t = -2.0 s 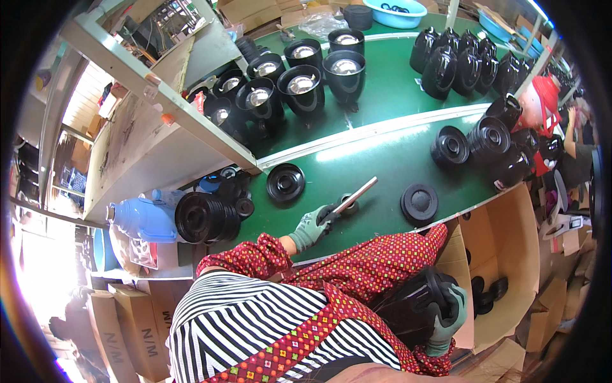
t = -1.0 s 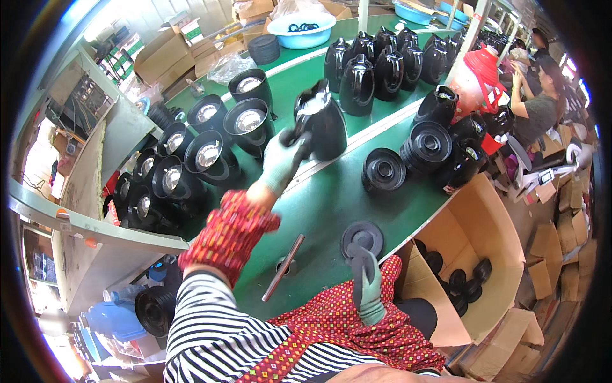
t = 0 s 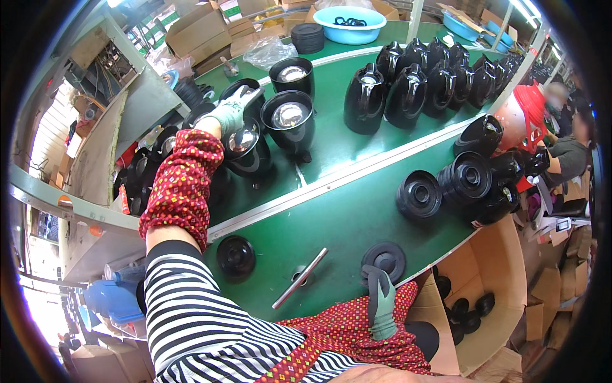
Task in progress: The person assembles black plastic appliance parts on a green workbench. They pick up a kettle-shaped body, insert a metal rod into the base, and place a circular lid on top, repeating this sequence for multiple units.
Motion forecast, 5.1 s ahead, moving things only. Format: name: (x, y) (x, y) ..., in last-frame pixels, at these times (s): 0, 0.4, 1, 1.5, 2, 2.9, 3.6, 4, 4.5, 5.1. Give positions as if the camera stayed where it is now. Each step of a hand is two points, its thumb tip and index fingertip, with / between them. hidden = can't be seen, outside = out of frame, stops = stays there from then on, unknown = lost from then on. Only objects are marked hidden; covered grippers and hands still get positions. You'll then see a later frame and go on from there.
black kettle body: (290, 123) (292, 121) (307, 102) (314, 103) (312, 105) (255, 255) (117, 346) (85, 293) (99, 262) (98, 266)
black kettle body: (246, 148) (248, 146) (272, 128) (279, 129) (281, 133) (246, 333) (146, 371) (111, 312) (121, 285) (125, 290)
black kettle body: (293, 78) (293, 78) (300, 65) (312, 69) stops
left hand: (237, 124)/(262, 89) (246, 122)/(272, 110) (272, 107)/(290, 97) (278, 107)/(293, 99) (279, 108)/(293, 104) (194, 314)/(198, 298) (119, 369)/(114, 358) (88, 313)/(85, 308) (106, 286)/(93, 270) (103, 284)/(91, 269)
right hand: (371, 274)/(366, 268) (371, 273)/(364, 269) (370, 274)/(363, 270) (368, 274)/(362, 270) (367, 271)/(360, 266) (374, 252)/(367, 251) (358, 252)/(355, 254) (358, 266)/(358, 261) (373, 269)/(374, 264) (370, 266)/(369, 262)

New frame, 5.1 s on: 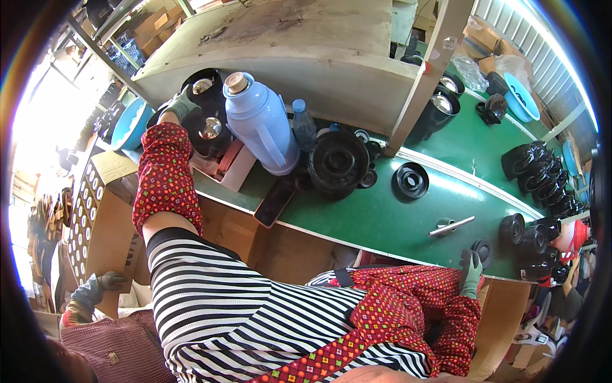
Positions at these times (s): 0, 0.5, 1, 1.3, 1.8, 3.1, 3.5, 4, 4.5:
black kettle body: (204, 91) (210, 83) (188, 84) (218, 83) hidden hidden hidden hidden hidden
black kettle body: (209, 134) (221, 125) (196, 127) (224, 133) hidden hidden hidden hidden hidden
black kettle body: (437, 112) (437, 112) (437, 112) (437, 112) (439, 109) (461, 312) (454, 260) (497, 278) (490, 312)
round black base lid: (480, 253) (480, 253) (480, 253) (480, 253) (480, 253) (480, 253) (472, 251) (502, 299) (495, 340)
left hand: (194, 110)/(191, 88) (203, 101)/(195, 87) (191, 93)/(183, 87) (190, 43)/(168, 34) (430, 124)/(433, 96) (446, 295)/(445, 301) (454, 273)/(454, 272) (501, 197)/(512, 184) (481, 288)/(485, 279)
right hand: (469, 252)/(465, 250) (466, 255)/(464, 252) (459, 251)/(458, 251) (459, 251)/(458, 249) (458, 256)/(459, 252) (487, 336)/(491, 291) (460, 254)/(480, 238) (499, 306)/(512, 286) (496, 345)/(506, 325)

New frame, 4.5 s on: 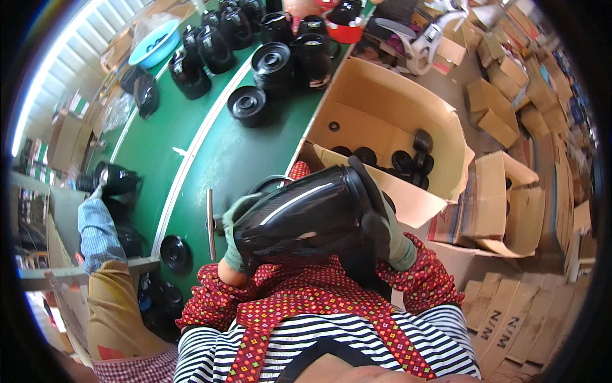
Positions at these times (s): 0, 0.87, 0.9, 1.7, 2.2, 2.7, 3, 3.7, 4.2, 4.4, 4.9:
black kettle body: (301, 220) (341, 211) (336, 215) (350, 207) (350, 208) (314, 233) (306, 249) (300, 226) (289, 249) (311, 236) (337, 251)
round black base lid: (363, 201) (409, 212) (397, 211) (409, 200) (418, 202) (381, 236) (381, 250) (360, 230) (344, 272) (369, 237) (328, 210)
left hand: (271, 221)/(269, 200) (330, 225)/(332, 204) (331, 224)/(333, 204) (315, 203)/(303, 179) (323, 209)/(320, 181) (271, 219)/(276, 197) (269, 240)/(265, 205) (262, 213)/(261, 190) (265, 212)/(264, 201) (273, 209)/(271, 199) (238, 250)/(214, 220)
right hand: (364, 216)/(351, 165) (379, 238)/(391, 167) (377, 239)/(389, 170) (411, 179)/(387, 160) (405, 211)/(397, 167) (395, 214)/(368, 181) (374, 209)/(331, 207) (350, 200)/(334, 181) (325, 304)/(318, 238) (367, 241)/(355, 193) (343, 185)/(340, 195)

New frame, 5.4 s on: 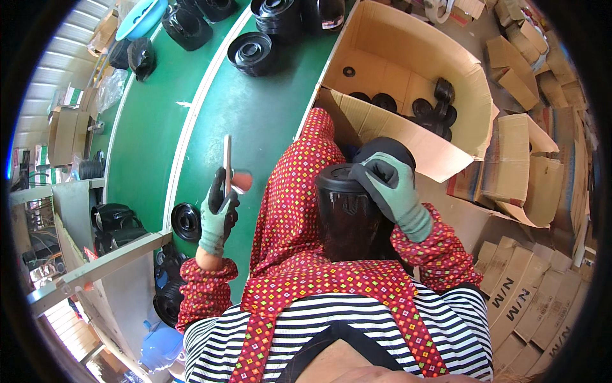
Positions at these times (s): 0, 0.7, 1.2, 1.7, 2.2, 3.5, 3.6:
metal T-handle wrench: (231, 178) (367, 168) hidden hidden hidden (346, 166) (346, 166)
black kettle body: (350, 215) (370, 190) (324, 170) (335, 192) (346, 213) stops
round black base lid: (344, 177) (344, 125) (334, 154) (338, 162) (342, 169) (344, 187) (344, 187)
left hand: (233, 191)/(222, 169) (367, 186)/(387, 141) (380, 230)/(392, 195) (373, 145)/(386, 120) (340, 164)/(318, 123) (327, 151)/(340, 131) (327, 152)/(339, 131)
right hand: (355, 172)/(362, 173) (337, 137)/(324, 123) (331, 163)/(320, 143) (348, 175)/(329, 144) (319, 173)/(317, 142) (350, 164)/(354, 135) (355, 160)/(354, 132)

